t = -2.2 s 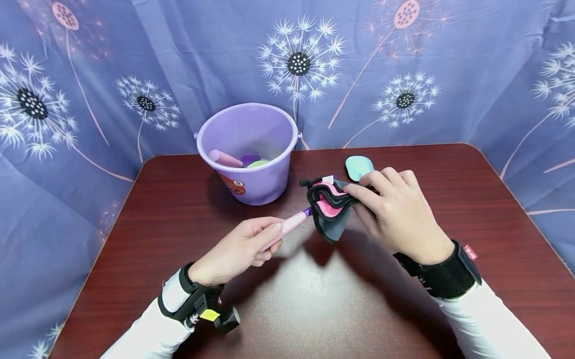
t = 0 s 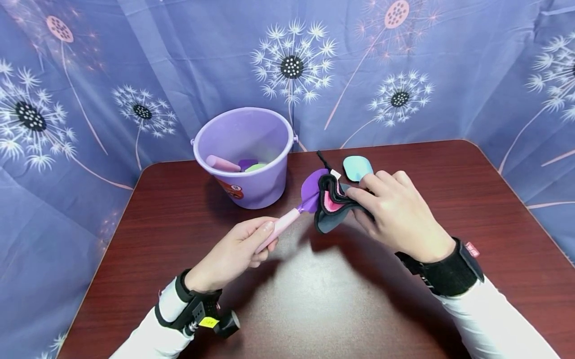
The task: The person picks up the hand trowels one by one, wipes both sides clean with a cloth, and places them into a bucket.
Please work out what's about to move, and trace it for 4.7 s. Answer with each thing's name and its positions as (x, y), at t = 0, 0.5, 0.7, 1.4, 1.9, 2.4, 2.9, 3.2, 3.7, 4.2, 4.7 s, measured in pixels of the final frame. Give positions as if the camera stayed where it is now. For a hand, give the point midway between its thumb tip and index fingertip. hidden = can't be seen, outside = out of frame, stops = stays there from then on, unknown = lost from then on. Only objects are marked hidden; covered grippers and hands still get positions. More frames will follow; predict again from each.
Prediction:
purple trowel with pink handle: (297, 210) (295, 208) (295, 209) (296, 210) (292, 209) (296, 207) (300, 213) (302, 216) (304, 218) (306, 222) (300, 223)
folded gray and pink cloth: (336, 198) (347, 183) (343, 187) (326, 207) (323, 212) (338, 205) (350, 195) (354, 196) (349, 199) (337, 210) (325, 217)
left hand: (281, 229) (276, 230) (276, 230) (279, 229) (278, 226) (280, 225) (280, 232) (282, 233) (285, 234) (289, 239) (290, 242)
right hand: (354, 198) (373, 183) (371, 183) (350, 200) (346, 204) (360, 192) (373, 184) (375, 185) (371, 190) (358, 200) (348, 210)

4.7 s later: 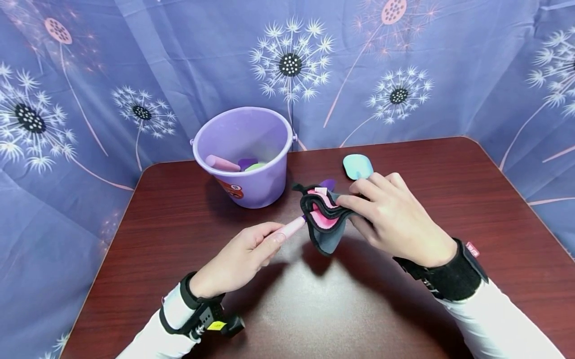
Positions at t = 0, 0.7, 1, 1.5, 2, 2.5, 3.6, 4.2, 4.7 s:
purple trowel with pink handle: (301, 220) (294, 213) (299, 211) (302, 215) (304, 219) (300, 222) (290, 221) (286, 221) (292, 221)
folded gray and pink cloth: (325, 214) (324, 221) (334, 212) (348, 199) (351, 194) (342, 198) (313, 219) (314, 221) (327, 207)
left hand: (291, 240) (282, 234) (282, 232) (284, 234) (286, 238) (286, 237) (280, 236) stops
right hand: (349, 206) (344, 209) (354, 201) (367, 187) (374, 184) (363, 189) (334, 208) (335, 210) (347, 195)

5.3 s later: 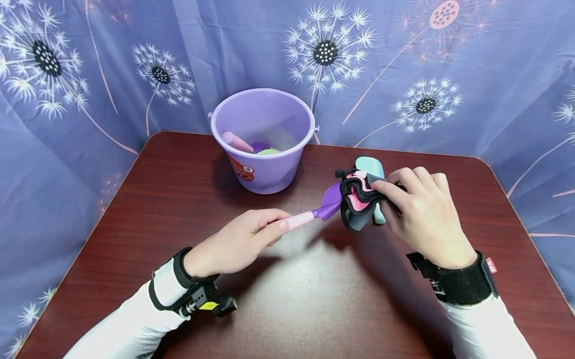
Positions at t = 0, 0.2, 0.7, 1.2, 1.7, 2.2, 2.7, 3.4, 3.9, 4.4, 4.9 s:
purple trowel with pink handle: (313, 214) (313, 214) (312, 207) (309, 203) (309, 202) (308, 205) (308, 209) (291, 209) (270, 176) (255, 137) (260, 142)
folded gray and pink cloth: (359, 197) (362, 195) (360, 193) (348, 203) (336, 211) (333, 215) (347, 204) (360, 189) stops
left hand: (293, 230) (293, 228) (291, 223) (289, 221) (291, 219) (295, 220) (293, 221) (276, 216) (257, 187) (231, 147) (251, 141)
right hand: (384, 189) (387, 188) (384, 189) (369, 197) (358, 206) (357, 207) (370, 195) (388, 187) (393, 187) stops

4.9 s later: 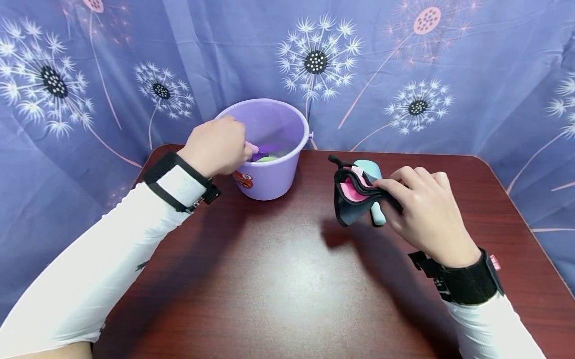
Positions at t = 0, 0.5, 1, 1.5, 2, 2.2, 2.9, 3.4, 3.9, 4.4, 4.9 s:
folded gray and pink cloth: (355, 193) (356, 193) (359, 190) (372, 174) (393, 160) (396, 157) (400, 157) (396, 157) (393, 159) (389, 160) (374, 169)
light blue trowel: (371, 186) (371, 186) (371, 186) (371, 186) (371, 186) (371, 186) (373, 187) (371, 189) (363, 187) (352, 186) (332, 189)
left hand: (247, 148) (253, 153) (254, 156) (275, 144) (333, 190) (346, 195) (376, 194) (365, 203) (354, 197) (338, 197) (309, 204)
right hand: (385, 189) (385, 189) (389, 187) (398, 179) (418, 167) (422, 167) (426, 164) (422, 166) (419, 168) (416, 168) (404, 172)

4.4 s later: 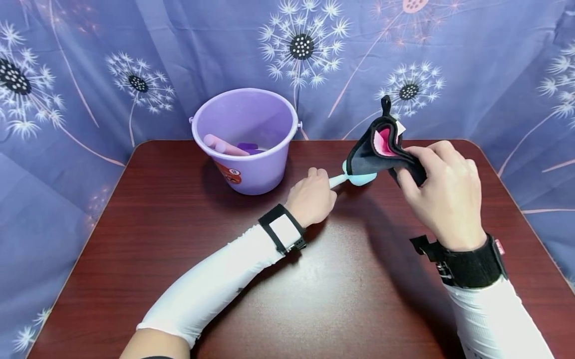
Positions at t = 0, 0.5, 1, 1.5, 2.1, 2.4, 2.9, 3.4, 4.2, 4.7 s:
folded gray and pink cloth: (380, 150) (364, 160) (338, 187) (323, 202) (331, 194) (340, 184) (340, 183) (327, 196) (320, 205) (321, 206)
light blue trowel: (341, 178) (318, 184) (288, 195) (282, 207) (285, 203) (285, 198) (288, 195) (293, 202) (288, 206) (289, 207)
left hand: (329, 189) (299, 198) (266, 207) (264, 218) (265, 217) (264, 212) (267, 211) (273, 214) (276, 214) (278, 214)
right hand: (408, 156) (395, 161) (367, 178) (348, 192) (357, 183) (369, 176) (370, 179) (353, 190) (344, 198) (344, 195)

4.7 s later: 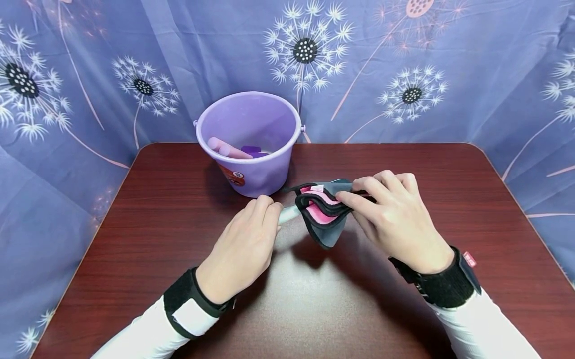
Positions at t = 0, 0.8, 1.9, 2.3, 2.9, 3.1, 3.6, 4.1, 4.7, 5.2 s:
folded gray and pink cloth: (324, 209) (342, 183) (325, 190) (321, 204) (321, 217) (322, 219) (326, 215) (333, 206) (345, 194) (348, 188)
light blue trowel: (296, 210) (301, 197) (298, 189) (298, 191) (297, 199) (297, 202) (298, 212) (304, 211) (305, 203) (302, 196)
left hand: (282, 217) (276, 211) (275, 205) (275, 205) (278, 209) (278, 211) (280, 219) (282, 220) (278, 215) (276, 210)
right hand: (348, 198) (370, 183) (349, 201) (342, 208) (350, 210) (352, 209) (351, 203) (361, 193) (373, 183) (375, 185)

